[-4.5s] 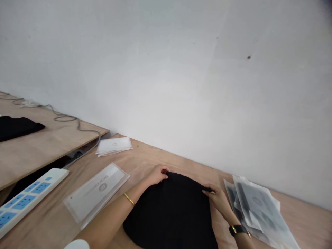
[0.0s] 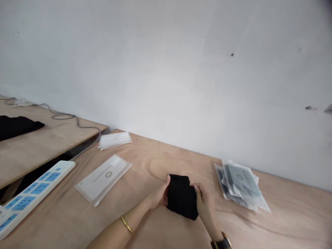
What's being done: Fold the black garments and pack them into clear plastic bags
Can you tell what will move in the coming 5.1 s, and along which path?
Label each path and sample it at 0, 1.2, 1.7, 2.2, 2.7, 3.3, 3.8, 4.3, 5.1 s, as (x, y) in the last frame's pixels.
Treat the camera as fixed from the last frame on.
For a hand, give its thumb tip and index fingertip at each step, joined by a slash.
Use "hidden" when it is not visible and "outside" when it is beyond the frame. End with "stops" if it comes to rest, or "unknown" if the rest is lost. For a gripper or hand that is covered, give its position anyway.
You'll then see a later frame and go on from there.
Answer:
black balaclava: (182, 196) (189, 190) (186, 193) (182, 193) (178, 195) hidden hidden hidden hidden
frosted plastic zip bag: (104, 178) (104, 178) (111, 178) (143, 188) (155, 189) (166, 191) (163, 189) (170, 199) (168, 181)
left hand: (174, 179)/(181, 190) (150, 178)/(149, 174) (129, 180)/(128, 182) (149, 187)/(150, 190) (166, 189)/(167, 194) (169, 224)/(167, 211) (167, 217)/(167, 221) (162, 221)/(164, 230) (169, 193)/(168, 175)
right hand: (196, 186)/(190, 188) (192, 181)/(193, 178) (187, 185)/(192, 178) unknown

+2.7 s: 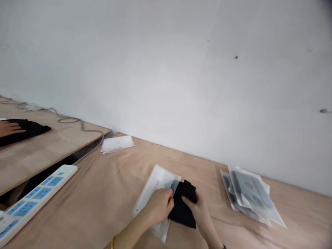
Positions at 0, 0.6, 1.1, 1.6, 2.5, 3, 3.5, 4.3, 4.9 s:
black balaclava: (182, 203) hidden hidden hidden hidden hidden hidden hidden (163, 212)
frosted plastic zip bag: (157, 197) (169, 199) (166, 196) (173, 208) (171, 188) (212, 188) (259, 189) (208, 232) (159, 213)
left hand: (169, 197)/(170, 202) (172, 236)/(171, 221) (170, 228)/(170, 233) (165, 233)/(167, 244) (172, 201)/(171, 181) (158, 184)/(157, 171) (159, 186)/(158, 173) (160, 191)/(163, 183) (150, 180)/(151, 186)
right hand: (183, 200)/(183, 191) (186, 207)/(188, 214) (176, 216)/(174, 225) (194, 209)/(195, 224) (173, 198)/(177, 185) unknown

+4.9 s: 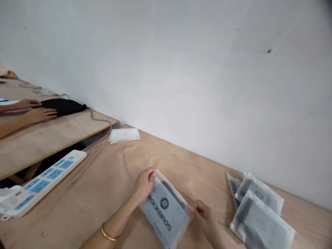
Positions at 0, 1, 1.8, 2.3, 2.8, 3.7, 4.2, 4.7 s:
black balaclava: (167, 207) (184, 199) (195, 208) (193, 164) (190, 177) stops
black balaclava: hidden hidden hidden hidden hidden (164, 217) (177, 221) (190, 225)
frosted plastic zip bag: (165, 209) (125, 185) (121, 186) (121, 186) (121, 186) (121, 186) (121, 186) hidden
frosted plastic zip bag: (263, 225) (263, 225) (263, 225) (263, 225) outside (162, 223) (170, 231) (129, 182)
left hand: (156, 174)/(157, 181) (118, 168)/(120, 159) (169, 175)/(169, 170) (160, 163)/(163, 164) (140, 181)/(143, 171) (153, 178)/(152, 186) (164, 187)/(168, 183) (118, 170)/(121, 170)
right hand: (189, 204)/(193, 215) (192, 183)/(191, 185) (213, 198)/(216, 200) (232, 194)/(225, 188) (244, 231)/(234, 227) (193, 226)/(196, 241) (180, 212)/(181, 218) (198, 201)/(195, 198)

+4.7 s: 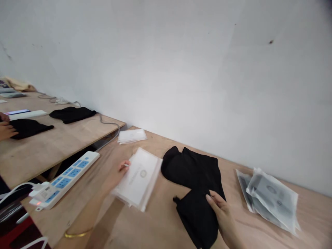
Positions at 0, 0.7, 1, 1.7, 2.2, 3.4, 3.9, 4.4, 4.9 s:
black balaclava: (197, 216) (183, 221) (201, 178) (195, 170) stops
black balaclava: hidden hidden hidden hidden hidden (179, 213) (183, 196) (186, 217) (182, 225)
frosted plastic zip bag: (138, 178) (127, 174) (127, 174) (127, 174) (127, 174) (127, 174) (127, 174) hidden hidden
frosted plastic zip bag: (273, 194) (273, 194) (273, 194) (273, 194) (268, 227) (180, 220) (173, 201) (126, 172) (124, 173)
left hand: (128, 168)/(130, 167) (174, 203)/(174, 196) (171, 144)/(171, 146) (162, 174)/(165, 171) (169, 190)/(172, 191) (171, 184)/(175, 191) (170, 180)/(168, 168) (118, 165)/(118, 162) (190, 217)/(193, 202)
right hand: (205, 195)/(201, 192) (220, 238)/(221, 237) (246, 168)/(247, 166) (243, 201)/(242, 196) (236, 209)/(230, 210) (183, 215)/(188, 215) (187, 197)/(182, 190) (198, 193)/(195, 192) (192, 205)/(194, 211)

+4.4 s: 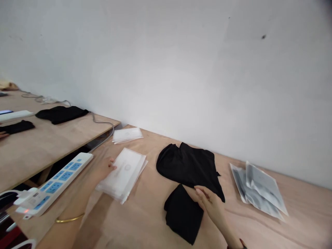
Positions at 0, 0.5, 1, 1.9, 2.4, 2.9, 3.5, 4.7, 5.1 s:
black balaclava: (184, 212) (180, 221) (199, 153) (191, 167) stops
black balaclava: hidden hidden hidden hidden hidden hidden (177, 234) (191, 213) (186, 215)
frosted plastic zip bag: (265, 185) (265, 185) (265, 185) (265, 183) hidden hidden (175, 237) (128, 185) (117, 172)
left hand: (113, 166)/(113, 162) (188, 214)/(190, 198) (169, 128)/(170, 128) (162, 176)/(166, 169) (162, 177)/(166, 169) (182, 222)/(181, 216) (167, 191)/(167, 201) unknown
right hand: (195, 189)/(192, 188) (190, 201)/(191, 207) (252, 152)/(250, 150) (249, 189)/(249, 182) unknown

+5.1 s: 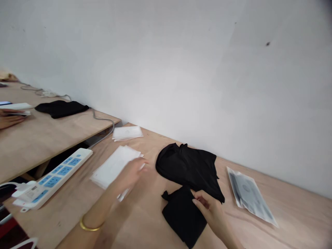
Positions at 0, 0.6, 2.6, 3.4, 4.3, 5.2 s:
black balaclava: (185, 215) (184, 220) (191, 168) stops
black balaclava: hidden hidden hidden (167, 202) (167, 205) (185, 212)
frosted plastic zip bag: (251, 195) (251, 195) (236, 230) (167, 205) (169, 208) (117, 170)
left hand: (155, 172)/(162, 168) (189, 202)/(188, 198) (168, 198)/(173, 197) (158, 170)/(159, 176) (158, 169)/(162, 174) (109, 158)/(110, 152)
right hand: (193, 198)/(194, 203) (197, 204)/(196, 209) (212, 226)/(211, 229) (201, 204)/(204, 215) (195, 205)/(188, 205) (194, 194)/(195, 197)

